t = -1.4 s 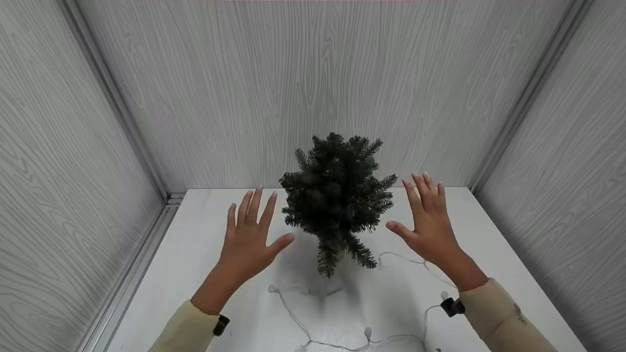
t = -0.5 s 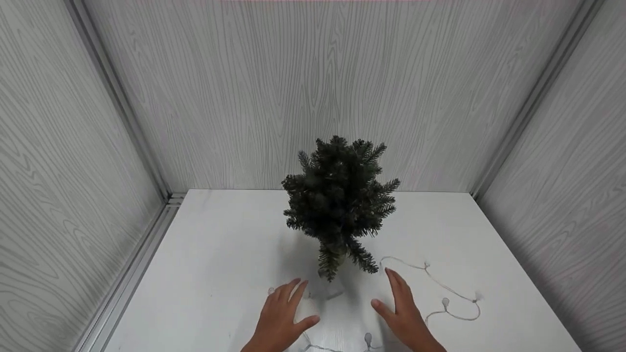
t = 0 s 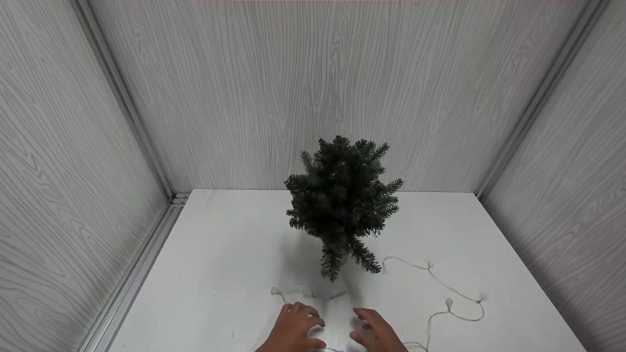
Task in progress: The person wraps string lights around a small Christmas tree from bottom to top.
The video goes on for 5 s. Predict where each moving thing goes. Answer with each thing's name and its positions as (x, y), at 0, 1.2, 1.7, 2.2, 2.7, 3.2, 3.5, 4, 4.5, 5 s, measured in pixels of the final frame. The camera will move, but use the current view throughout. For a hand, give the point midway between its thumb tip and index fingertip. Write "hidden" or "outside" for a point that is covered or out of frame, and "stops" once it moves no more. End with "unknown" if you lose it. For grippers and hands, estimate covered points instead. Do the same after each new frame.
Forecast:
white string lights: (430, 318) (430, 320) (432, 316) (413, 316) (398, 250) (404, 247) (415, 242) (435, 231) (440, 220) (435, 214)
left hand: (321, 331) (320, 308) (308, 296) (304, 290) (300, 284) (299, 264) (308, 253) (321, 248) (323, 247) (329, 250)
right hand: (348, 313) (347, 307) (365, 285) (387, 262) (410, 246) (432, 237) (445, 231) (463, 219) (468, 205) (459, 197)

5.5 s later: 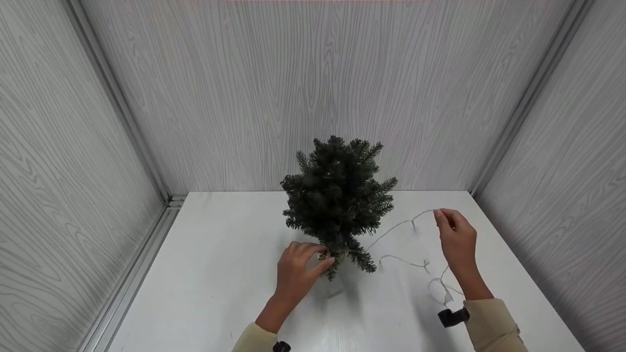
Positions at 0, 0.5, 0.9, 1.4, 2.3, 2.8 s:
white string lights: (413, 221) (401, 229) (412, 232) (415, 240) (427, 232) (428, 213)
left hand: (327, 250) (367, 244) (401, 232) (402, 229) (401, 205) (407, 179)
right hand: (431, 207) (417, 223) (410, 230) (411, 240) (435, 244) (438, 232)

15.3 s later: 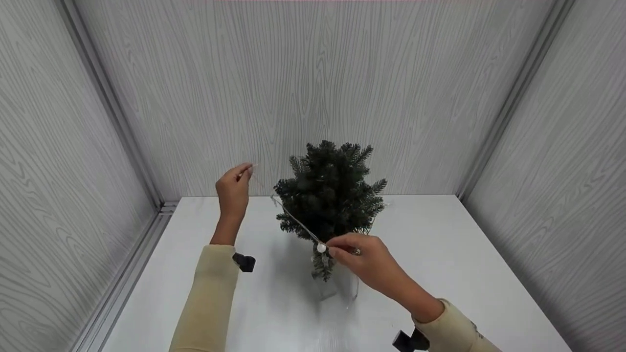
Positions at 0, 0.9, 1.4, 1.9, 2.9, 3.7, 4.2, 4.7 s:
white string lights: (284, 207) (277, 224) (301, 225) (317, 225) (336, 231) stops
left hand: (249, 162) (246, 184) (267, 203) (280, 211) (292, 218) (308, 223) stops
right hand: (324, 246) (348, 258) (392, 234) (414, 228) (427, 221) (420, 222) (425, 235) (450, 241)

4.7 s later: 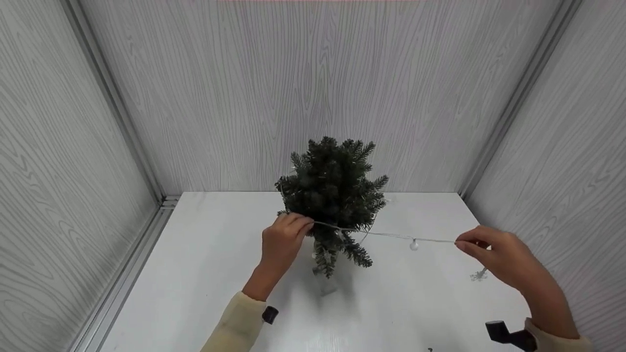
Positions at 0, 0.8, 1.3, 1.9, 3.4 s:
white string lights: (341, 230) (344, 230) (352, 231) (354, 226) (312, 213)
left hand: (309, 217) (326, 215) (343, 223) (344, 222) (349, 205)
right hand: (451, 239) (443, 213) (438, 194) (428, 175) (359, 129)

